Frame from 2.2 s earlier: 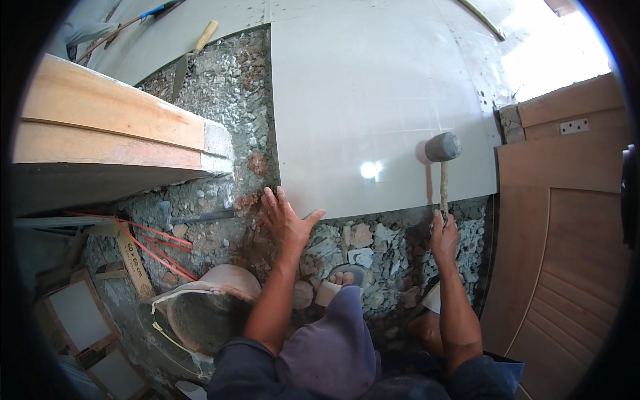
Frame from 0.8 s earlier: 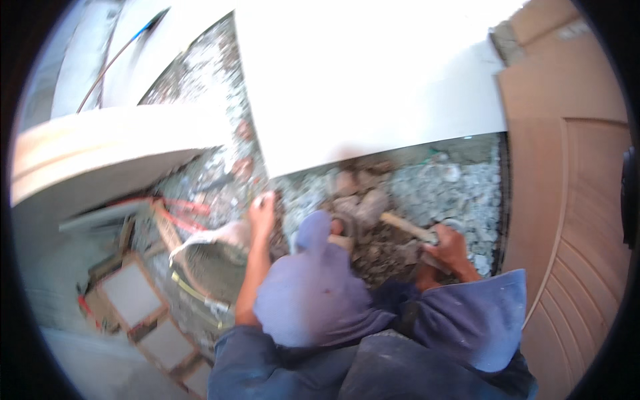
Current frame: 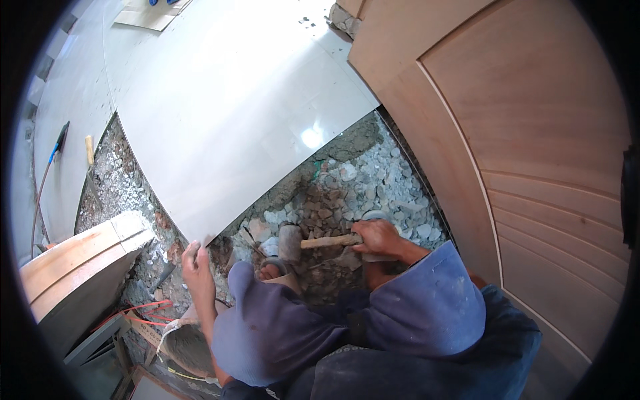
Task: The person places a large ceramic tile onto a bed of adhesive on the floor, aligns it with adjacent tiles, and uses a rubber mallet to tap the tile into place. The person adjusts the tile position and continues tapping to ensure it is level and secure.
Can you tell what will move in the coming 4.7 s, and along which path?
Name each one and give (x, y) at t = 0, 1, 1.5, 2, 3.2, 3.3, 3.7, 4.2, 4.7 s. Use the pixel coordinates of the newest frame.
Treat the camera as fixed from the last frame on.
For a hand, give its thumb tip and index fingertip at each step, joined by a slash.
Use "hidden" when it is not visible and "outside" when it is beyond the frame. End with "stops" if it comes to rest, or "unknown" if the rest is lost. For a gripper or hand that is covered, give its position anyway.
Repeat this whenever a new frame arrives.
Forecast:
rubber mallet with wooden handle: (312, 243) (292, 211) (292, 211) (305, 238) (249, 118) (250, 118) (266, 117) stops
left hand: (198, 251)/(197, 246) (229, 278)/(221, 244) (214, 291)/(209, 252) (243, 325)/(227, 285) (246, 317)/(231, 306) (262, 312)/(251, 308) outside outside outside
right hand: (355, 249)/(358, 232) (379, 187)/(383, 186) (382, 192)/(390, 187) (361, 248)/(356, 230) (306, 125)/(307, 105) (312, 132)/(317, 114) (496, 303)/(498, 286) (548, 302)/(545, 296) (529, 365)/(528, 350)

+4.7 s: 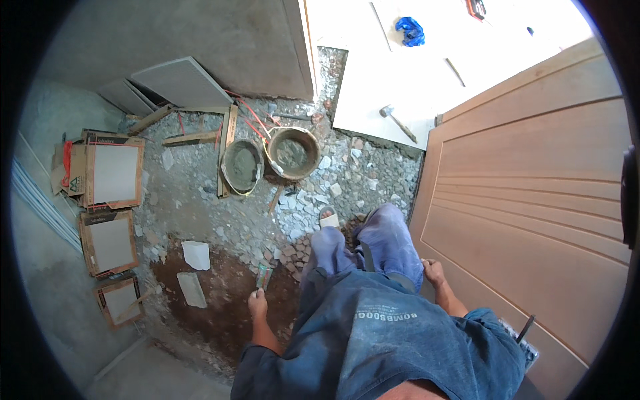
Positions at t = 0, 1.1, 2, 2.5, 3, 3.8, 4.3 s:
left hand: (262, 288)/(262, 292) (288, 306)/(286, 306) (227, 279)/(230, 284) (204, 260)/(206, 265) (229, 261)/(231, 263) (244, 266)/(242, 268) (254, 295)/(254, 299)
right hand: (423, 260)/(423, 264) (423, 283)/(423, 287) (376, 275)/(378, 278) (360, 293)/(362, 297) (396, 289)/(395, 293) (408, 288)/(407, 291) (409, 284)/(407, 288)

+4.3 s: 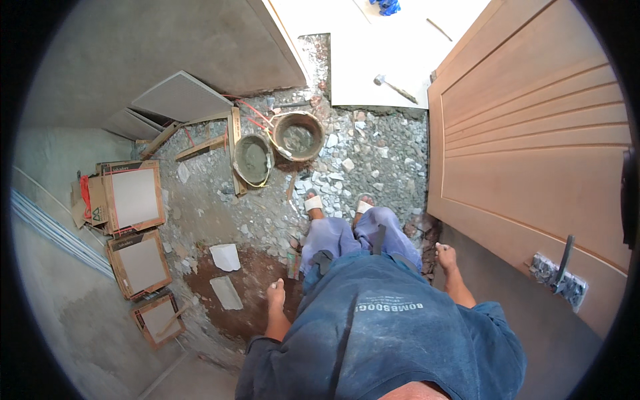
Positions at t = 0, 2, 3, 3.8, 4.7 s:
left hand: (280, 279)/(281, 283) (222, 229)/(226, 237) (261, 207)/(263, 216) (272, 239)/(275, 243) (320, 261)/(324, 264)
right hand: (436, 243)/(436, 248) (389, 228)/(389, 236) (437, 177)/(437, 185) (440, 182)/(444, 186) (443, 139)/(446, 145)

